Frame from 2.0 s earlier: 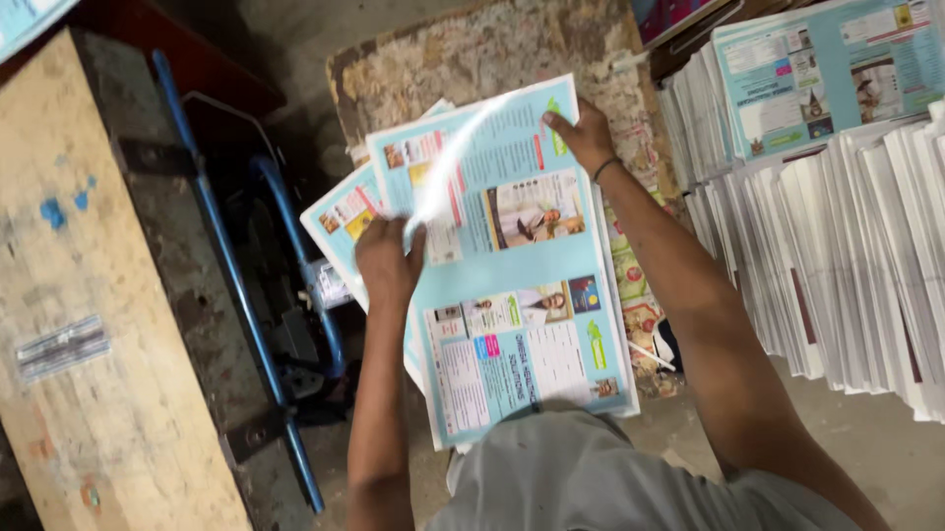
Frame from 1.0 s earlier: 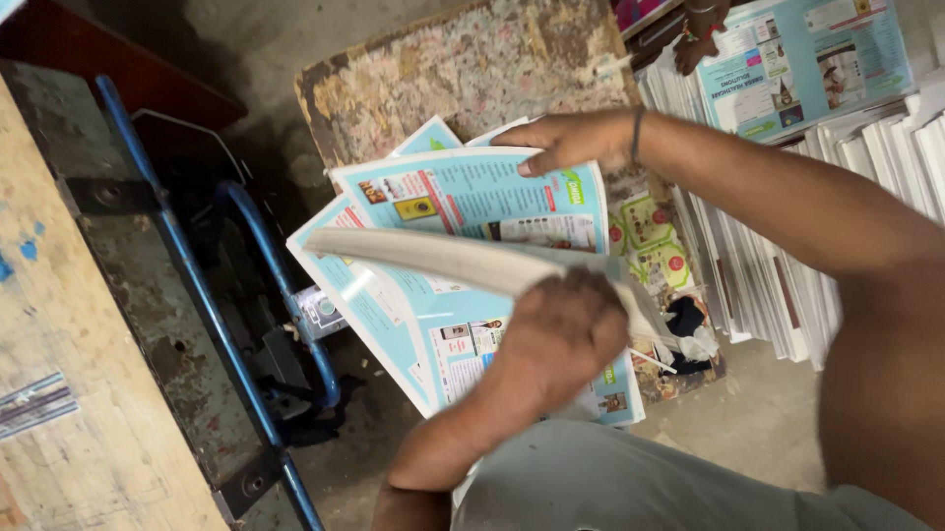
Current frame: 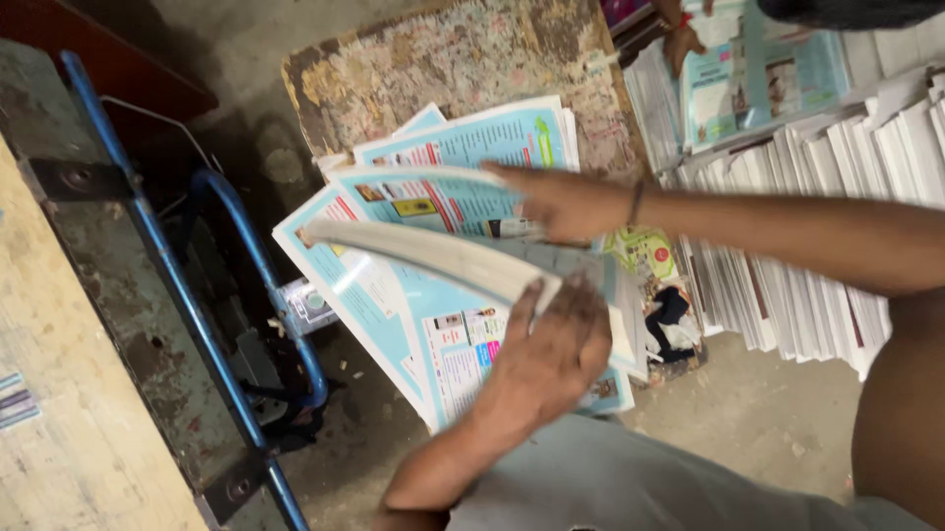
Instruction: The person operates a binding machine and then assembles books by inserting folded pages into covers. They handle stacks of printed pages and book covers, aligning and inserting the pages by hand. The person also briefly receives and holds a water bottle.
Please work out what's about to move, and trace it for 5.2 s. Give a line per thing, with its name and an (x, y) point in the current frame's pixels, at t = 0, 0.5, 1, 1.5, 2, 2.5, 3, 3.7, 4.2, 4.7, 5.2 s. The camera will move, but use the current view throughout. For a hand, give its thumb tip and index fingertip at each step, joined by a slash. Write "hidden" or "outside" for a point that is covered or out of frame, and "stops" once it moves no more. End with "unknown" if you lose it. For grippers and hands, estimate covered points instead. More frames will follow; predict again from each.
stack of light blue printed covers: (472, 273) (466, 271) (462, 284) (476, 278) (472, 287) (468, 270) (462, 275) (484, 279) (464, 275) (474, 274) (493, 261)
left hand: (584, 343)/(592, 309) (580, 343)/(585, 311) (582, 371)/(589, 352) (585, 348)/(591, 346) (578, 363)/(579, 359) (574, 352)/(585, 341) (567, 363)/(577, 352) (581, 311)/(595, 281) (467, 354)/(455, 335) (343, 324)/(329, 314) (340, 275)/(334, 262)
right hand: (534, 220)/(494, 167) (486, 117)/(486, 78) (518, 228)/(483, 176) (480, 129)/(484, 85) (544, 220)/(494, 192) (483, 135)/(485, 95) (526, 222)/(490, 177) (545, 98)/(489, 126) (461, 246)/(457, 178) (554, 60)/(558, 32) (573, 107)/(559, 107)

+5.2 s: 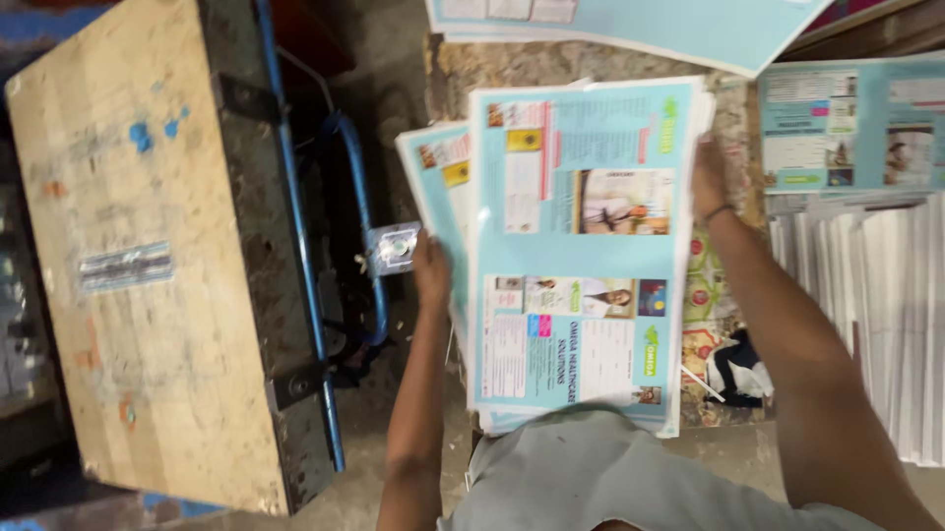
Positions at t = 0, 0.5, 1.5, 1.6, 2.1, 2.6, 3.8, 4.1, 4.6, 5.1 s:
stack of light blue printed covers: (576, 254) (570, 251) (535, 223) (551, 224) (536, 226) (543, 226) (571, 307) (569, 311) (568, 334) (564, 342)
left hand: (431, 231)/(428, 219) (471, 188)/(454, 184) (459, 349)/(465, 336) (461, 351)/(467, 336) (459, 346)/(442, 328) (466, 348)/(458, 331) (470, 373)/(473, 368) (474, 135)/(472, 111) (546, 192)/(547, 180) (535, 210)/(525, 192)
right hand: (702, 117)/(686, 117) (649, 95)/(666, 87) (655, 378)/(679, 366) (656, 375)/(668, 363) (666, 349)/(657, 359) (644, 355)/(637, 369) (719, 434)/(737, 433) (675, 507)/(662, 494) (677, 478)/(656, 439) (682, 473)/(662, 440)

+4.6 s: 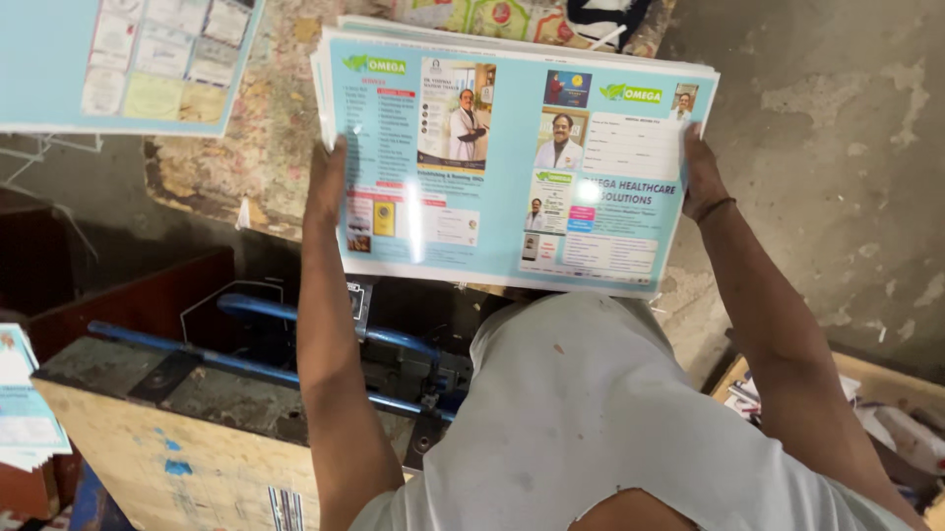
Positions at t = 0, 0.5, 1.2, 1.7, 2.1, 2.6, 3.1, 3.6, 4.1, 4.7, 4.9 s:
stack of light blue printed covers: (509, 165) (519, 171) (529, 190) (515, 201) (499, 170) (508, 202) (489, 179) (532, 191) (540, 187) (555, 171) (524, 148)
left hand: (343, 134)/(341, 125) (364, 150)/(352, 150) (274, 131)/(300, 103) (255, 234)/(240, 205) (222, 210)/(217, 174) (177, 268)/(226, 189) (196, 245)/(222, 188) (237, 216)/(270, 184) (249, 202)/(295, 169) (285, 206)/(277, 180) (278, 189)/(299, 169)
right hand: (699, 114)/(660, 116) (697, 107)/(663, 111) (747, 207)/(734, 187) (771, 203)/(789, 136) (874, 127)/(787, 66) (909, 170)/(822, 85) (839, 142)/(766, 87) (750, 158)/(749, 110) (710, 175)/(728, 117) (679, 172)/(696, 136) (711, 148)/(712, 131)

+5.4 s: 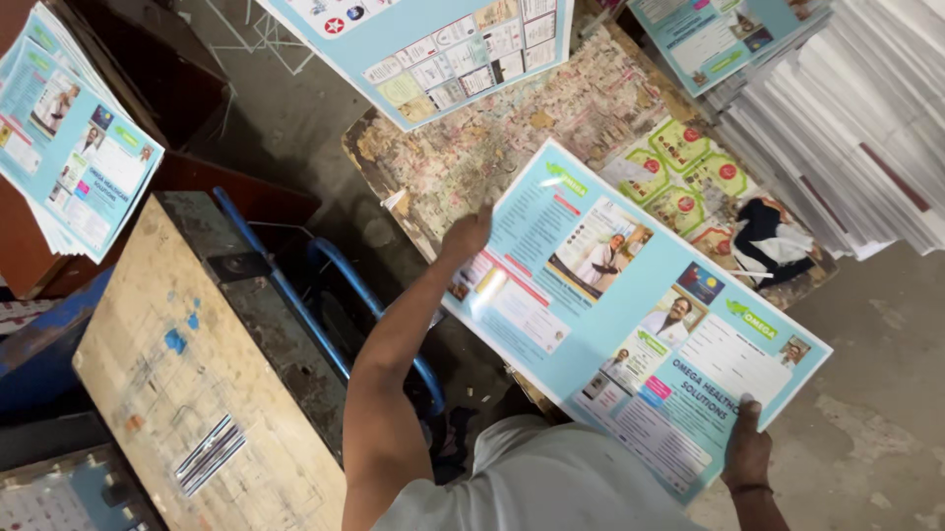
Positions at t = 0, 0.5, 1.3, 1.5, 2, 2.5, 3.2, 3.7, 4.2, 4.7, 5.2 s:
stack of light blue printed covers: (628, 313) (567, 223) (522, 226) (511, 244) (535, 291) stops
second stack of light blue printed covers: (428, 44) (428, 44) (428, 44) (428, 44) (428, 44) (428, 44) (428, 44) (428, 44) (428, 44) (428, 44) (493, 145)
left hand: (490, 197)/(484, 224) (470, 93)/(461, 119) (522, 281)/(513, 257) (516, 277)/(507, 251) (512, 270)/(500, 243) (513, 270)/(502, 243) (511, 270)/(502, 244) (512, 271)/(501, 245) (350, 303)/(369, 278) (304, 140)/(277, 119) (346, 49)/(341, 76)
right hand: (754, 393)/(735, 401) (658, 343)/(647, 338) (639, 317)/(608, 330) (652, 340)/(626, 347) (690, 192)/(592, 173) (657, 242)/(610, 250) (662, 262)/(621, 272) (656, 253)/(612, 265) (664, 259)/(619, 271) (770, 86)/(707, 106) (662, 95)/(662, 128)

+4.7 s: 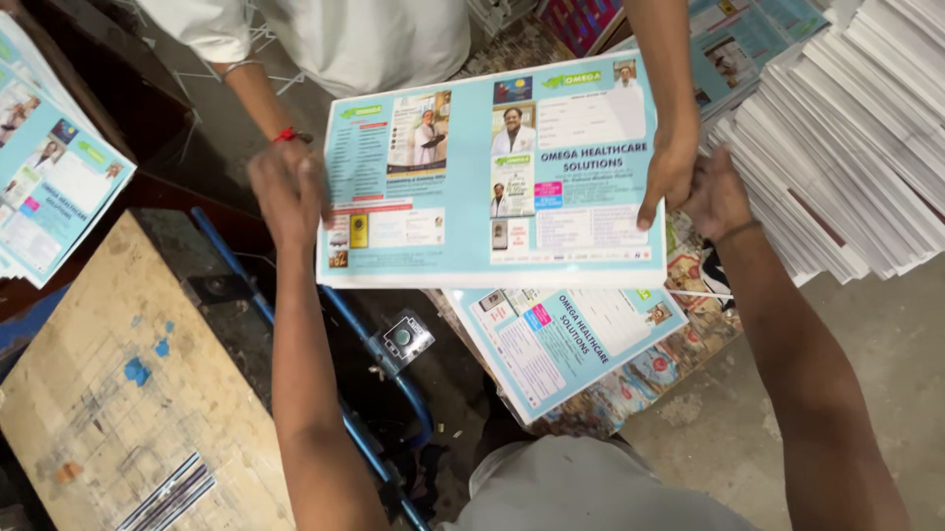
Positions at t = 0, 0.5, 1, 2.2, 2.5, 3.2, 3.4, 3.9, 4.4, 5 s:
second stack of light blue printed covers: (490, 177) (500, 150) (575, 171) (711, 297) (591, 254) (562, 274) (550, 270) (532, 251) (540, 242) (525, 227)
left hand: (306, 161)/(279, 139) (346, 81)/(335, 106) (246, 103)/(281, 98) (298, 144)/(356, 94) (334, 155)/(350, 127) (504, 112)/(462, 129) (515, 127)/(475, 140) (512, 132)/(476, 155) (509, 146)/(475, 163) (519, 121)/(497, 143)
right hand: (724, 137)/(672, 151) (639, 138)/(636, 168) (741, 281)/(753, 263) (792, 357)/(838, 258) (705, 329)/(731, 293) (637, 397)/(613, 379) (625, 394)/(603, 393) (562, 361)/(568, 335) (558, 359)/(563, 330) (557, 364)/(565, 337)

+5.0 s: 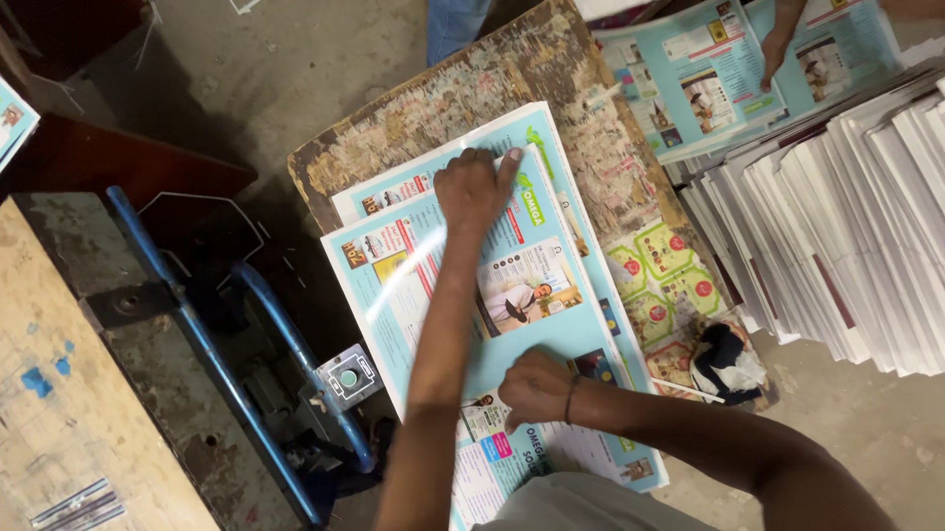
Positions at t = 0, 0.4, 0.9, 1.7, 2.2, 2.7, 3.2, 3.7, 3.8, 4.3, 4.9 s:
second stack of light blue printed covers: (490, 342) (474, 336) (454, 335) (459, 335) (471, 327) (426, 337) (460, 334) (425, 342) (432, 338) (416, 336) (484, 340)
left hand: (520, 151)/(490, 165) (523, 159)/(501, 179) (588, 336)/(520, 305) (598, 353)/(540, 325) (598, 359)/(540, 339) (569, 354)/(524, 336) (592, 399)/(536, 395) (550, 398)/(533, 386) (557, 423)/(540, 422) (566, 419)/(518, 415) (376, 494)/(376, 487)
right hand: (511, 436)/(526, 405) (617, 92)/(566, 105) (518, 230)/(486, 223) (490, 204)/(491, 191) (521, 186)/(505, 142) (518, 214)/(489, 202) (517, 184)/(508, 132) (526, 260)/(478, 224) (527, 276)/(462, 212) (490, 130)/(497, 101) (500, 207)/(482, 158)

